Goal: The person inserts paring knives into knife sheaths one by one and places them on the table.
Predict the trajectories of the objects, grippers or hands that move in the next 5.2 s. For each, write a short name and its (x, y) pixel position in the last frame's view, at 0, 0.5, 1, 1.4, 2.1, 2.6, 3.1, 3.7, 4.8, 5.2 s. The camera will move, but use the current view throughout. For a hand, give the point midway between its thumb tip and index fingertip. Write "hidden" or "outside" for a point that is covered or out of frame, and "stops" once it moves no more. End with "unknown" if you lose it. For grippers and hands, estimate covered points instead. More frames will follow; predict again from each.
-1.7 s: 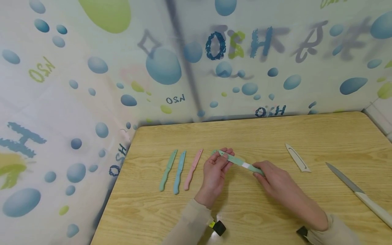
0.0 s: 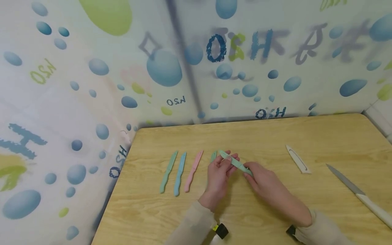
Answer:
mint green paring knife: (243, 168) (229, 177) (229, 177) (228, 176) (226, 179) stops
white knife sheath: (298, 160) (298, 160) (298, 160) (298, 160) (299, 157) (296, 159) (296, 160) (293, 161) (253, 170) (245, 171)
left hand: (227, 154) (224, 151) (225, 154) (225, 156) (226, 156) (214, 154) (210, 157) (209, 159) (230, 156) (234, 158)
right hand: (241, 171) (253, 165) (269, 159) (284, 158) (294, 158) (295, 161) (297, 168) (294, 167) (254, 173) (246, 174)

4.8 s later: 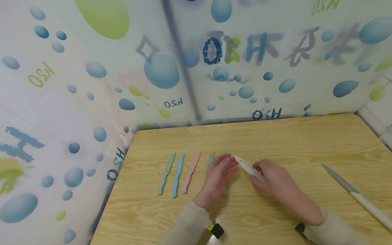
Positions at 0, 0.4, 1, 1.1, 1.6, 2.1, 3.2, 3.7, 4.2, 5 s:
white knife sheath: (249, 169) (241, 171) (238, 170) (236, 169) (228, 166) (226, 166) (222, 165) stops
white-handled steel knife: (354, 193) (354, 193) (354, 193) (354, 193) (354, 193) (354, 193) (354, 193) (348, 183) (343, 176) (302, 172)
left hand: (227, 157) (231, 159) (229, 158) (227, 158) (217, 155) (215, 154) (210, 154) stops
right hand: (251, 173) (243, 174) (243, 173) (248, 171) (283, 166) (317, 169) unknown

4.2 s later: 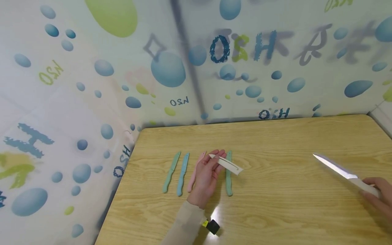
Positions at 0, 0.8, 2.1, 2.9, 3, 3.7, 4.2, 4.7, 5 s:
white-handled steel knife: (353, 179) (311, 174) (277, 180) (272, 180) (270, 179) (262, 180) (260, 179) (257, 177) (256, 177)
right hand: (359, 183) (312, 181) (278, 189) (273, 186) (272, 185) (265, 186) (262, 185) (258, 183) (257, 183)

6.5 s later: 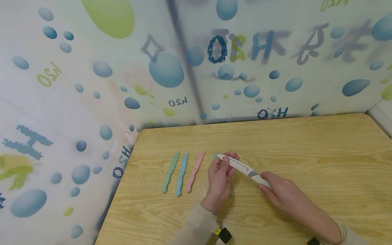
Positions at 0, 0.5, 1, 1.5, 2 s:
white knife sheath: (236, 164) (237, 165) (237, 166) (238, 167) (246, 157)
right hand: (255, 182) (255, 182) (253, 182) (252, 190) (252, 185)

